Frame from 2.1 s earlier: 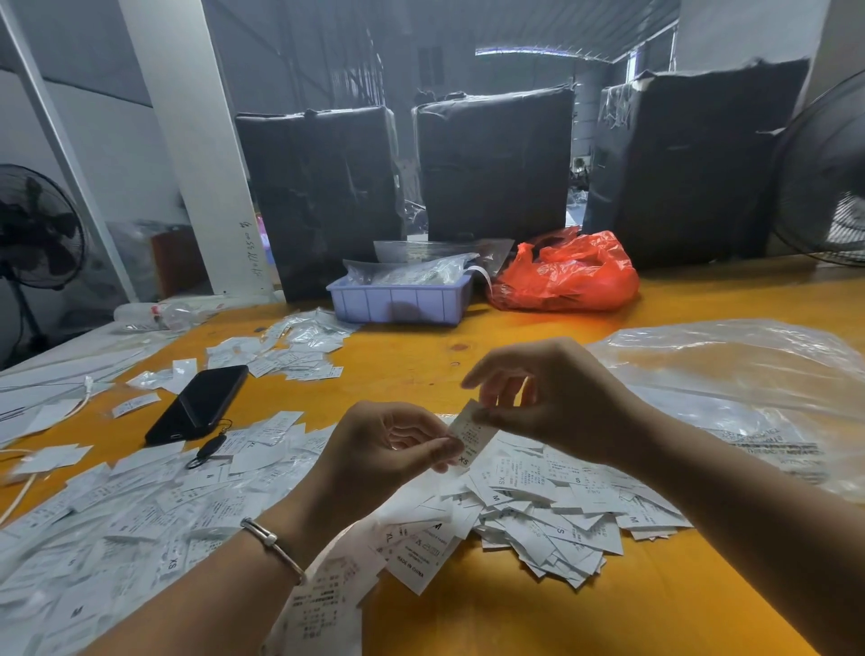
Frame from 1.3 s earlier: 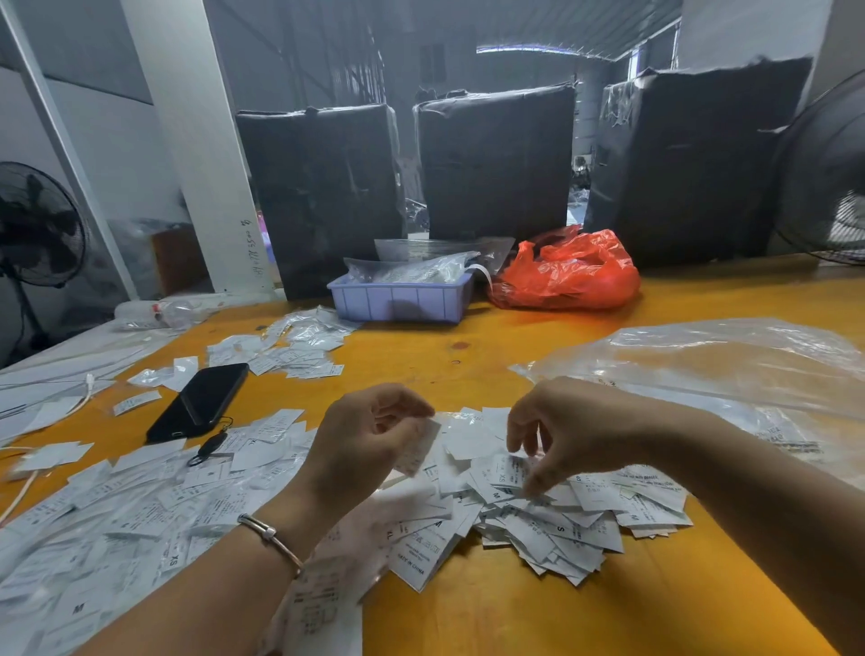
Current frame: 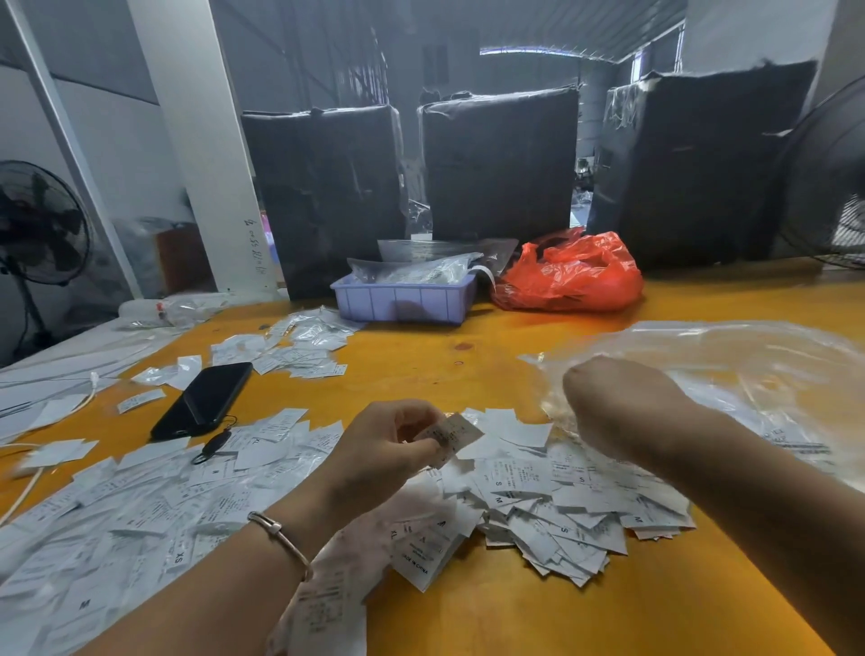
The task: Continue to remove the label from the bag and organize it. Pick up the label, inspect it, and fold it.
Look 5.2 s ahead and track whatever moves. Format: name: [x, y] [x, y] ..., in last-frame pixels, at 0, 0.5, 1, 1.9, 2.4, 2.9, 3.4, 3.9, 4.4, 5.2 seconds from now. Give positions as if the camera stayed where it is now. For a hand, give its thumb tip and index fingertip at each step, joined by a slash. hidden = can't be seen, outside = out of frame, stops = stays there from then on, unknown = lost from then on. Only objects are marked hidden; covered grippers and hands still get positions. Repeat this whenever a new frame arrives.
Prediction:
white printed label: [453, 436] [450, 442] [448, 440] [461, 426] [458, 424] [462, 430] [461, 428] [462, 425] [458, 424] [480, 378]
left hand: [445, 446]/[456, 446] [432, 453]/[449, 450] [428, 451]/[443, 447] [462, 438]/[470, 427] [462, 439]/[465, 429] [465, 446]/[473, 433] [464, 445]/[472, 431] [461, 439]/[468, 427] [459, 436]/[461, 438] [459, 417]/[464, 425]

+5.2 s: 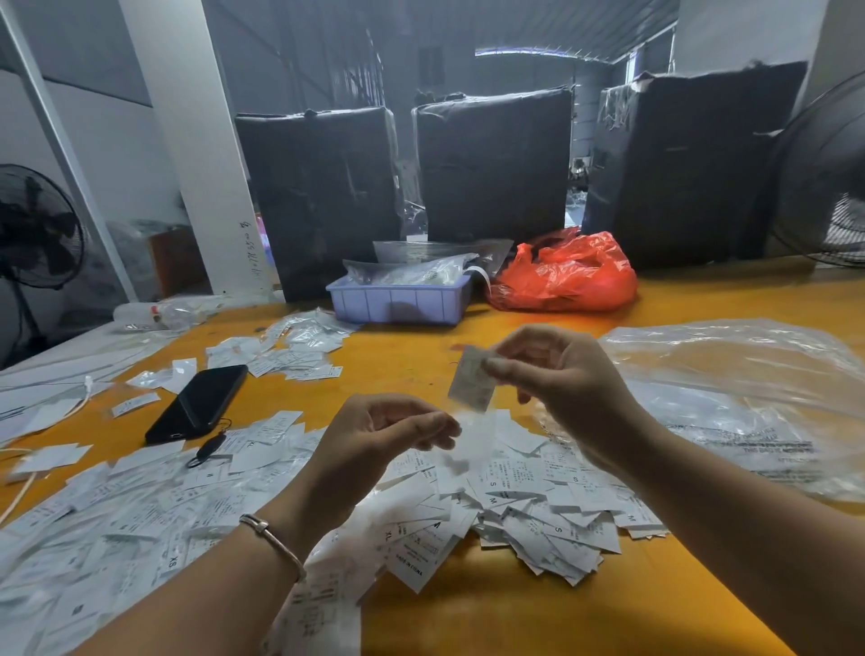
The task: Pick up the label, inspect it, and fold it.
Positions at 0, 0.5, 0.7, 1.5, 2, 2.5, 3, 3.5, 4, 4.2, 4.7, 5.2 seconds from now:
white printed label: [473, 379] [483, 437] [484, 444] [496, 344] [456, 382] [463, 390] [479, 416] [463, 424] [447, 461] [432, 458] hidden hidden
small clear plastic sleeve: [466, 436] [448, 417] [449, 420] [464, 441] [460, 444] [465, 447] [469, 457] [467, 456] [448, 459] [436, 454] hidden hidden
left hand: [452, 419]/[458, 426] [453, 432]/[432, 380] [458, 438]/[442, 378] [455, 435]/[452, 433] [461, 445]/[452, 434] [466, 445]/[462, 441] [466, 448]/[467, 441] [463, 440]/[464, 437] [455, 437]/[455, 435] [453, 434]/[453, 429] [345, 425]/[355, 447] [414, 427]/[424, 397]
right hand: [483, 368]/[491, 367] [459, 409]/[466, 424] [459, 412]/[466, 432] [502, 355]/[492, 300] [474, 372]/[494, 370] [486, 382]/[497, 372] [492, 407]/[497, 394] [475, 400]/[466, 388] [469, 416]/[457, 422] [467, 429]/[455, 432] [497, 415]/[478, 370] [457, 429]/[452, 401]

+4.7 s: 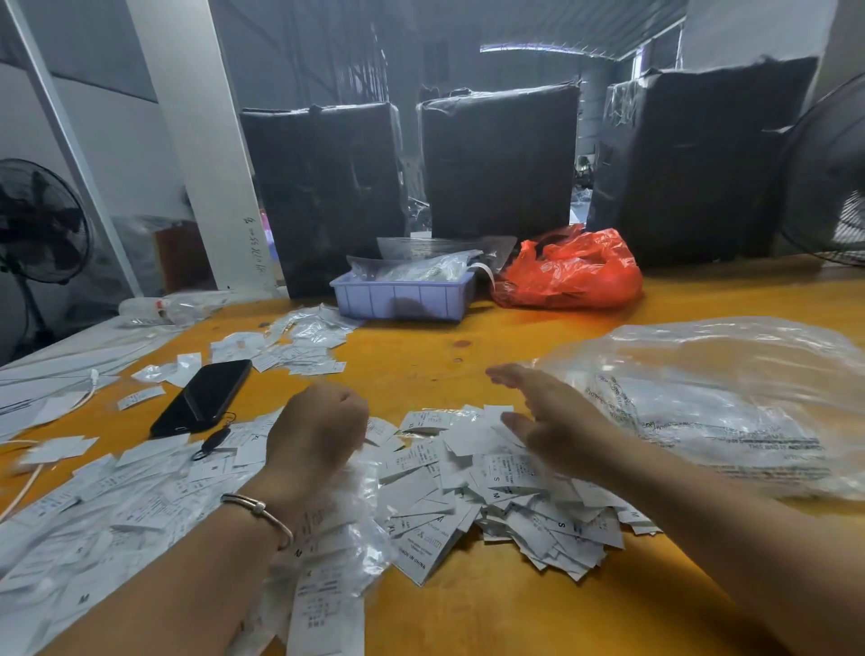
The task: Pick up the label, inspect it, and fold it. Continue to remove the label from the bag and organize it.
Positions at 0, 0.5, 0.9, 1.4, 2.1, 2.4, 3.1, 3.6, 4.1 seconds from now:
white label in clear sleeve: hidden hidden hidden hidden [470, 435] [467, 405] [424, 403] [435, 430] hidden
left hand: [349, 419]/[359, 441] [418, 422]/[428, 393] [435, 422]/[445, 425] [415, 431]/[419, 430] [422, 427]/[430, 424] [415, 417]/[423, 405] [413, 401]/[409, 363] [438, 441]/[439, 420] [372, 413]/[346, 458]
right hand: [501, 411]/[482, 365] [461, 424]/[455, 397] [463, 430]/[455, 417] [470, 420]/[461, 412] [471, 416]/[463, 428] [478, 393]/[462, 402] [459, 393]/[444, 386] [448, 420]/[460, 404] [541, 408]/[540, 399]

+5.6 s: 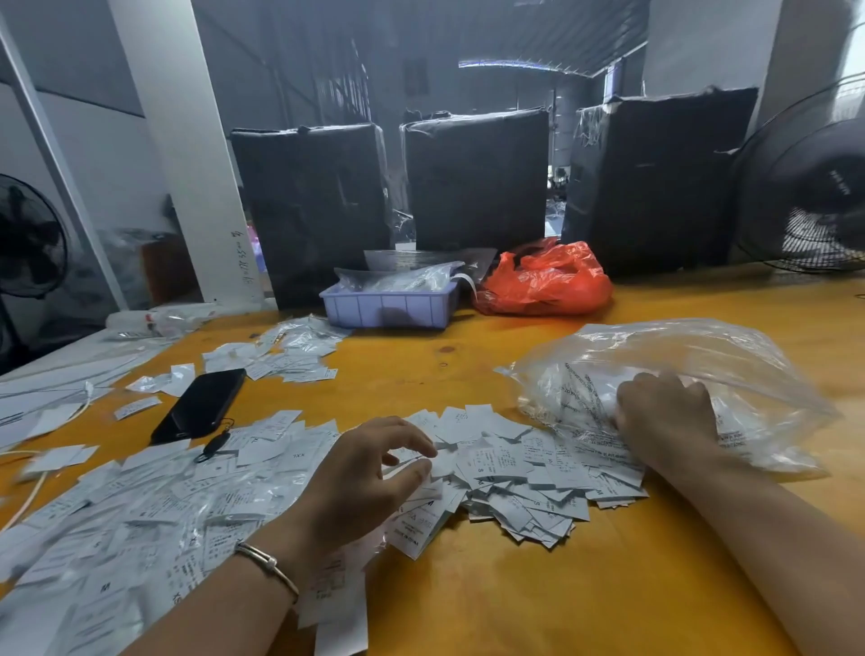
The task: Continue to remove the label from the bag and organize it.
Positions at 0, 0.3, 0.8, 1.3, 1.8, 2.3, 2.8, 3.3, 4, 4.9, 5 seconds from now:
white printed label: [489, 461] [489, 461] [489, 461] [489, 461] [489, 461] [487, 462] [502, 425] [498, 392] [474, 436] [432, 485] [429, 485]
small clear plastic sleeve: hidden hidden hidden [441, 451] [424, 439] [432, 444] [453, 465] [447, 455] [445, 458] [434, 480] [431, 480]
left hand: [428, 457]/[440, 451] [425, 453]/[438, 453] [431, 457]/[441, 454] [465, 464]/[473, 431] [448, 449]/[426, 477] [422, 450]/[426, 449] [452, 478]/[443, 445] [444, 445]/[435, 458] [443, 448]/[434, 457] [452, 460]/[446, 457] [450, 460]/[444, 455]
right hand: [626, 404]/[627, 405] [628, 399]/[618, 396] [586, 383]/[588, 403] [448, 438]/[453, 444] [508, 428]/[499, 412] [483, 476]/[483, 435] [511, 414]/[494, 382] [507, 398]/[509, 389] [489, 438]/[487, 438] [453, 452]/[455, 455] [452, 467]/[453, 458]

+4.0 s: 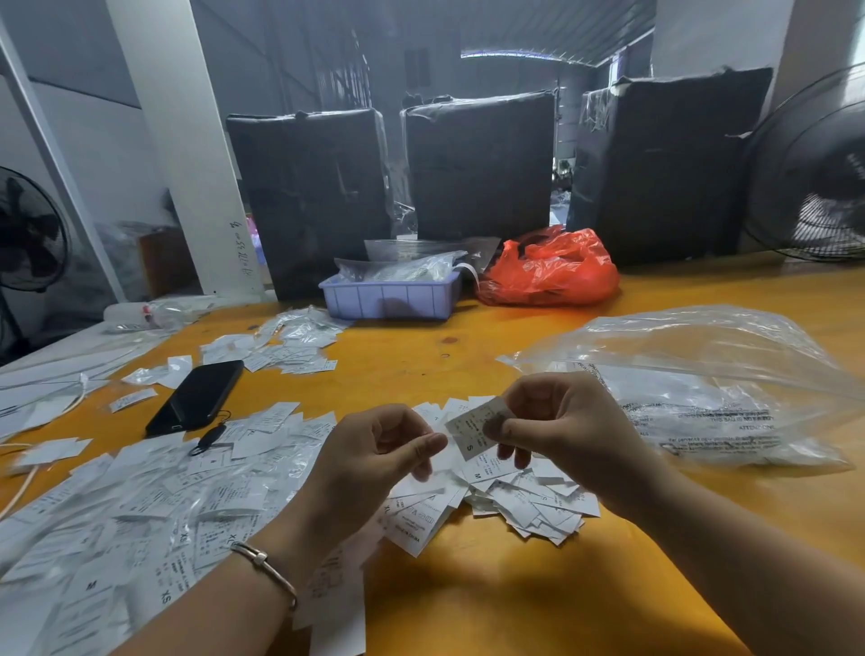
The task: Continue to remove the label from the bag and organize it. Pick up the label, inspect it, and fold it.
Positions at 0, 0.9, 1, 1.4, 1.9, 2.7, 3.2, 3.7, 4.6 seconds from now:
white printed label: [478, 427] [433, 479] [430, 478] [440, 494] hidden hidden hidden hidden hidden
small clear plastic sleeve: [447, 450] [435, 474] [432, 474] [444, 488] hidden hidden hidden hidden hidden
small clear plastic sleeve: hidden hidden hidden hidden hidden hidden [467, 436] [459, 437] [441, 432]
left hand: [445, 440]/[436, 449] [455, 452]/[449, 449] [452, 452]/[446, 448] [468, 458]/[463, 450] [339, 403]/[356, 429] [364, 422]/[391, 429] [450, 448]/[448, 401] [430, 446]/[432, 442] [425, 448]/[429, 442]
right hand: [493, 430]/[491, 429] [456, 444]/[458, 447] [455, 460]/[456, 450] [458, 459]/[469, 437] [622, 383]/[599, 373] [639, 358]/[638, 368] [484, 429]/[481, 428] [495, 439]/[493, 418] [527, 391]/[522, 386]

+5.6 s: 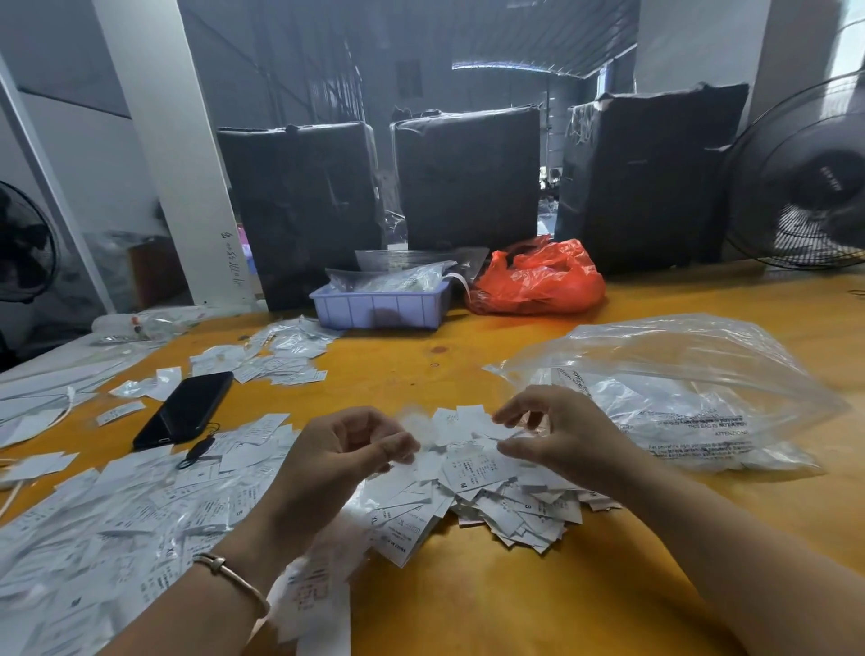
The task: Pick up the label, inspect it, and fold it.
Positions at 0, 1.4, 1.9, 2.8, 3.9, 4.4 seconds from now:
white printed label: hidden [465, 413] [466, 424] [496, 419] [469, 425] [458, 474]
small clear plastic sleeve: [418, 434] [440, 460] [442, 460] [439, 459] [439, 461] [445, 486]
left hand: [414, 442]/[413, 447] [435, 467]/[427, 464] [434, 468]/[429, 466] [431, 462]/[424, 466] [431, 462]/[427, 466] [442, 470]/[441, 481]
right hand: [493, 442]/[492, 416] [481, 395]/[476, 395] [481, 409]/[492, 409] [513, 399]/[502, 404] [483, 401]/[488, 404] [462, 443]/[453, 419]

